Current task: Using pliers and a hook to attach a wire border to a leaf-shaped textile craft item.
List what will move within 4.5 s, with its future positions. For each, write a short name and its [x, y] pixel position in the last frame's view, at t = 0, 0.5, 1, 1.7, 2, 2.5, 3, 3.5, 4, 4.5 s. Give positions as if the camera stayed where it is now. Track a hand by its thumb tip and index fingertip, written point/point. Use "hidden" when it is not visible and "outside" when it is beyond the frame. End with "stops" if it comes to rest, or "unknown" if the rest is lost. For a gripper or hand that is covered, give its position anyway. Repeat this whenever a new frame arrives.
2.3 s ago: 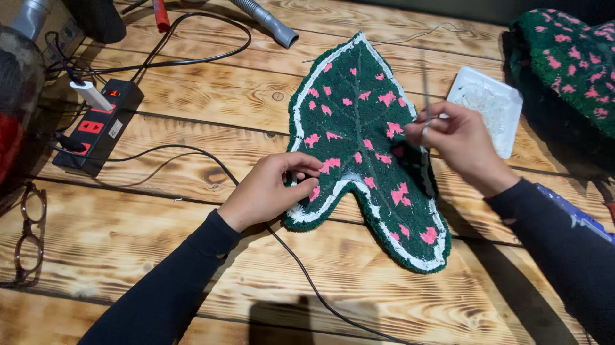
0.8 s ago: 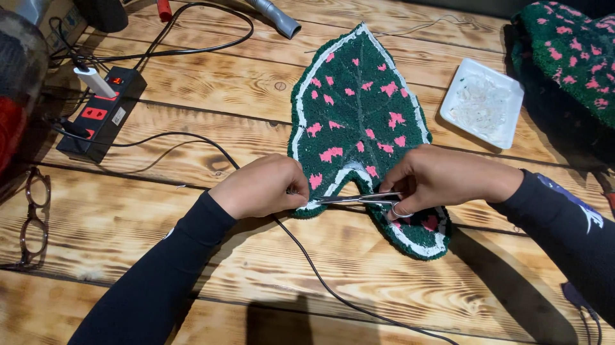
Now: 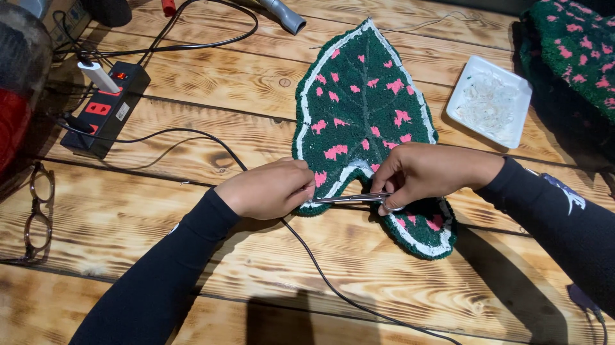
green leaf-shaped textile with white border: [368, 134] [368, 134] [368, 134] [368, 134] [368, 134] [368, 134] [368, 134] [372, 134] [382, 136] [392, 143]
long steel scissor-handled pliers: [356, 198] [357, 202] [356, 201] [355, 200] [359, 202] [357, 207] [359, 208] [362, 212] [396, 226] [422, 252]
left hand: [313, 193]/[305, 192] [311, 195]/[305, 193] [308, 204]/[309, 197] [315, 196]/[309, 192] [305, 201]/[304, 194] [312, 193]/[304, 191] [315, 195]/[306, 192] [319, 195]/[310, 192] [345, 210]/[335, 203] [367, 224]/[361, 220]
right hand: [385, 215]/[371, 206] [387, 221]/[381, 211] [388, 219]/[382, 210] [386, 218]/[397, 205] [390, 222]/[388, 215] [379, 231]/[387, 223] [377, 229]/[389, 221] [379, 237]/[395, 229] [418, 247]/[436, 243] [443, 282]/[467, 265]

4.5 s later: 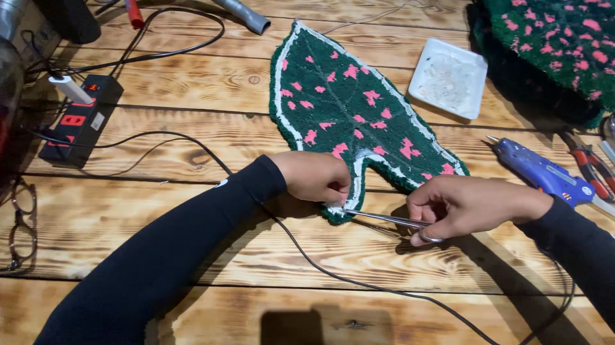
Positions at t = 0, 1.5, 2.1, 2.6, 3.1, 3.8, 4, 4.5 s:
left hand: [341, 202]/[337, 199] [346, 206]/[340, 200] [347, 204]/[341, 200] [349, 202]/[341, 199] [359, 164]/[359, 161] [332, 212]/[338, 207] [338, 207]/[333, 206] [345, 196]/[338, 197]
right hand: [412, 243]/[433, 226] [416, 249]/[436, 235] [413, 253]/[432, 242] [409, 252]/[434, 241] [409, 254]/[433, 240] [416, 255]/[443, 235] [413, 255]/[438, 237] [411, 253]/[430, 238]

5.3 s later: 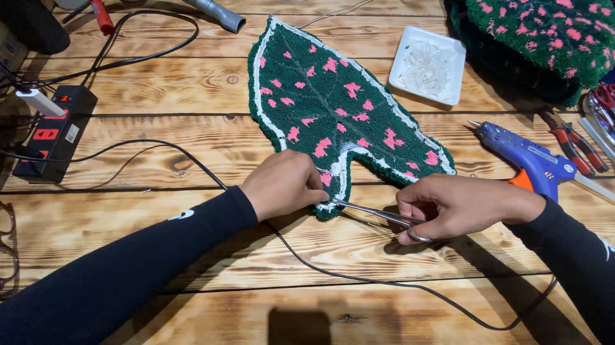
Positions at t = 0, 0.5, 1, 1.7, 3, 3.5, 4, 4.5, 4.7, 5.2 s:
long steel scissor-handled pliers: [382, 214] [368, 218] [365, 219] [365, 223] [362, 225] [357, 226] [357, 225] [366, 214] [383, 207] [394, 203]
left hand: [324, 200]/[314, 193] [318, 188]/[304, 189] [314, 191]/[311, 188] [313, 202]/[312, 200] [320, 196]/[314, 196] [320, 196]/[315, 194] [324, 188]/[320, 184] [332, 153]/[328, 152] [335, 172]/[330, 163] [325, 154]/[319, 154]
right hand: [400, 242]/[424, 220] [384, 246]/[410, 226] [380, 246]/[409, 231] [382, 250]/[412, 233] [376, 259]/[405, 243] [368, 259]/[393, 246] [367, 260]/[397, 250] [381, 249]/[405, 238] [392, 242]/[420, 233] [408, 237]/[436, 231]

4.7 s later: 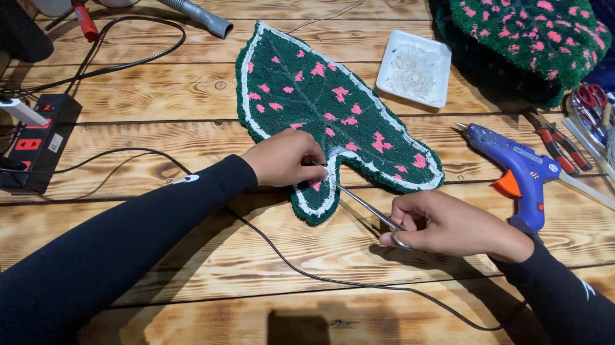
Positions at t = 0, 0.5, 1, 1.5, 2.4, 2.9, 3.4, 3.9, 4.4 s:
long steel scissor-handled pliers: [373, 210] [383, 206] [387, 204] [390, 207] [392, 205] [409, 187] [448, 159] [454, 156] [460, 147]
bunch of white yarn scraps: [327, 172] [315, 169] [316, 169] [311, 174] [320, 169] [366, 101] hidden hidden hidden
left hand: [324, 175]/[319, 166] [314, 158]/[309, 158] [321, 180]/[317, 161] [307, 168]/[303, 167] [319, 170]/[312, 166] [365, 100]/[357, 101] [402, 76]/[402, 74] [401, 66]/[400, 70] [390, 82]/[370, 93]
right hand: [382, 244]/[409, 235] [398, 239]/[425, 232] [402, 237]/[427, 233] [404, 243]/[429, 237] [406, 239]/[432, 235] [419, 223]/[439, 224] [458, 184]/[478, 194] [466, 180]/[478, 193] [459, 180]/[471, 188]

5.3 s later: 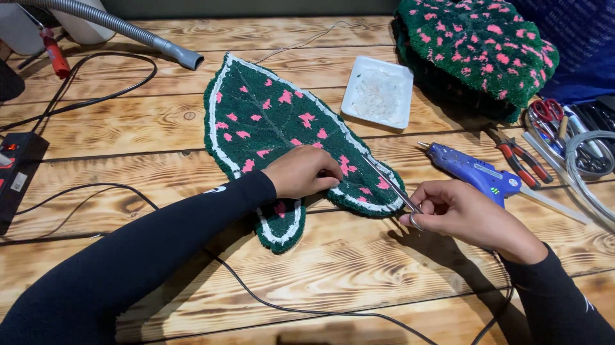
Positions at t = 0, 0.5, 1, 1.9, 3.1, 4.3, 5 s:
long steel scissor-handled pliers: [394, 188] [409, 182] [426, 166] [419, 166] [427, 166] [408, 181] [345, 234]
left hand: [335, 184]/[337, 178] [355, 183]/[346, 183] [373, 112]/[368, 112] [352, 178]/[343, 174] [372, 91]/[374, 95] [348, 130]/[350, 133] [261, 240]/[264, 230]
right hand: [403, 221]/[414, 221] [413, 213]/[420, 213] [439, 195]/[451, 201] [437, 194]/[436, 195] [444, 197]/[444, 196] [428, 209]/[433, 208] [374, 259]/[369, 244]

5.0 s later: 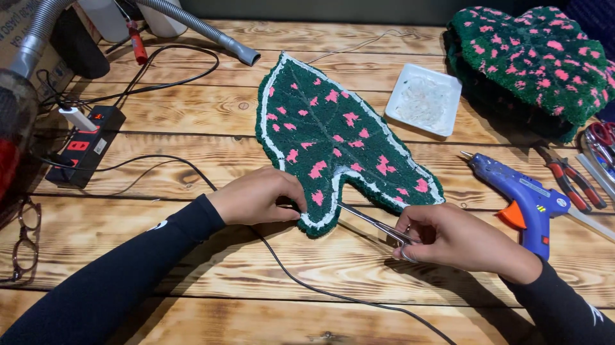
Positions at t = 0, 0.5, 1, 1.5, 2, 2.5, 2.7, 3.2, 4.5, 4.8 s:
long steel scissor-handled pliers: [377, 224] [355, 235] [346, 238] [344, 237] [345, 238] [344, 237] [344, 238] [348, 240] [348, 247] [348, 247]
left hand: [296, 218]/[300, 211] [302, 219]/[306, 217] [306, 216]/[301, 215] [303, 215]/[299, 213] [299, 223]/[300, 220] [303, 216]/[300, 216] [304, 215]/[302, 215] [313, 213]/[311, 212] [308, 213]/[309, 213] [307, 221]/[312, 216]
right hand: [403, 251]/[399, 237] [371, 267]/[389, 250] [362, 273]/[381, 258] [361, 270]/[377, 258] [363, 270]/[379, 256] [361, 268]/[376, 254] [361, 269]/[377, 255] [368, 270]/[377, 259] [358, 280]/[378, 262] [353, 280]/[380, 263]

